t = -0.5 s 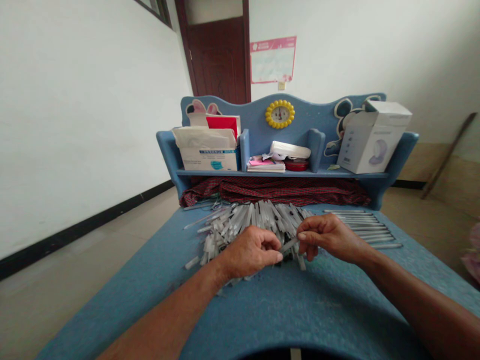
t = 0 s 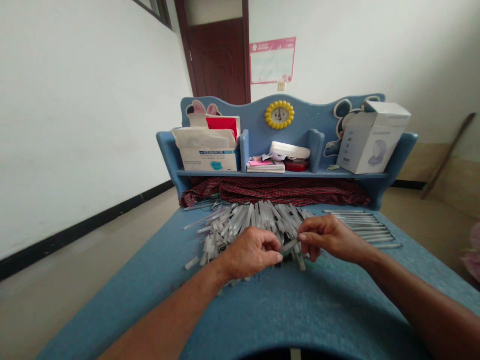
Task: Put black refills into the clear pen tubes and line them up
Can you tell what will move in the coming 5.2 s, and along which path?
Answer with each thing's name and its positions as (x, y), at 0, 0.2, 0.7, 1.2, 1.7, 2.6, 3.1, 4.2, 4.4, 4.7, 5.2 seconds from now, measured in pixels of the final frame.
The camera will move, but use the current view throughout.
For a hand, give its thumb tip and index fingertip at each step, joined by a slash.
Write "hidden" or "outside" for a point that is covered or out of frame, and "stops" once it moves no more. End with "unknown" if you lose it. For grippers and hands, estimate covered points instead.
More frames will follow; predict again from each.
clear pen tube: (283, 249) (284, 249) (284, 248) (284, 249) (284, 250) (283, 245) (270, 247) (266, 226) stops
clear pen cap: hidden hidden hidden hidden hidden hidden hidden hidden (301, 261) (304, 261) (290, 261)
left hand: (282, 260)/(281, 260) (282, 260)/(281, 260) (282, 260)/(281, 260) (282, 261)/(281, 260) (281, 261)/(281, 262) (278, 252)/(278, 254) (280, 229)/(274, 231) (273, 223)/(269, 227) (273, 223)/(269, 226) stops
right hand: (297, 239)/(301, 245) (298, 230)/(308, 251) (297, 240)/(299, 245) (297, 234)/(310, 254) (297, 241)/(308, 253) (293, 228)/(306, 249) (294, 248)/(295, 253) (297, 260)/(310, 263) (305, 264)/(311, 269) (314, 270)/(318, 273) (294, 269)/(303, 273)

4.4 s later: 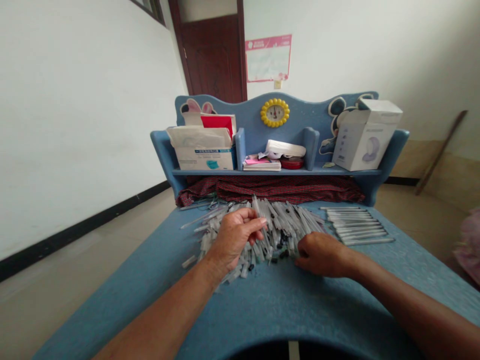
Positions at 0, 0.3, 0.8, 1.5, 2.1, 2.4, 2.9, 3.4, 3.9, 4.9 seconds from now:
clear pen tube: (261, 223) (260, 222) (262, 223) (263, 226) (265, 225) (265, 226) (266, 219) (290, 261) (361, 239) (367, 242)
clear pen cap: (297, 257) (299, 257) (285, 257) (287, 247) (290, 239) (291, 240) (290, 239) hidden hidden hidden
left hand: (268, 220)/(264, 224) (267, 220)/(263, 223) (269, 220)/(265, 221) (266, 223)/(263, 222) (267, 222)/(266, 223) (269, 224)/(266, 224) (268, 217)/(265, 220) (283, 227)/(275, 244) (287, 239)/(283, 254) (276, 229)/(272, 242)
right hand: (300, 260)/(307, 265) (309, 266)/(313, 268) (289, 265)/(298, 268) (283, 252)/(289, 251) (288, 241)/(292, 243) (288, 242)/(292, 243) (291, 244)/(290, 246) (288, 260)/(274, 258) (375, 239)/(366, 245) (300, 245)/(295, 244)

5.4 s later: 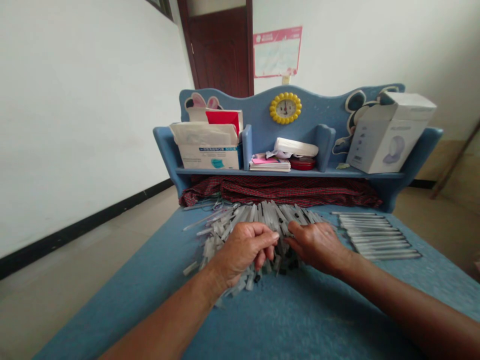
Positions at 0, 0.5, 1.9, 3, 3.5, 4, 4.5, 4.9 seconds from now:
clear pen tube: hidden (280, 239) (259, 218) (232, 207) (254, 216) (262, 218) (260, 217) (258, 217)
black pen refill: hidden hidden hidden (290, 212) (283, 225) hidden hidden hidden
left hand: (280, 235)/(276, 249) (283, 239)/(279, 254) (266, 217)/(263, 223) (233, 202)/(234, 210) (254, 212)/(256, 219) (260, 215)/(263, 222) (256, 213)/(258, 218) (255, 212)/(255, 219)
right hand: (289, 238)/(295, 237) (293, 236)/(297, 237) (295, 238)/(293, 241) (325, 219)/(322, 224) (302, 230)/(302, 237) (307, 211)/(306, 216) (296, 215)/(298, 219) (290, 217)/(291, 218)

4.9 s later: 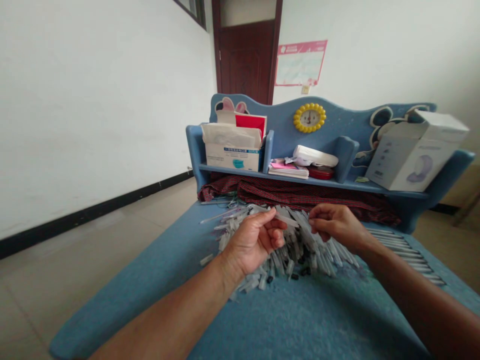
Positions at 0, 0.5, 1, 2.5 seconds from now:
small black pen tip: (310, 222) (305, 224) (302, 227) (300, 227)
right hand: (307, 221)/(307, 223) (308, 226)/(307, 222) (305, 232)/(305, 226) (306, 234)/(302, 235)

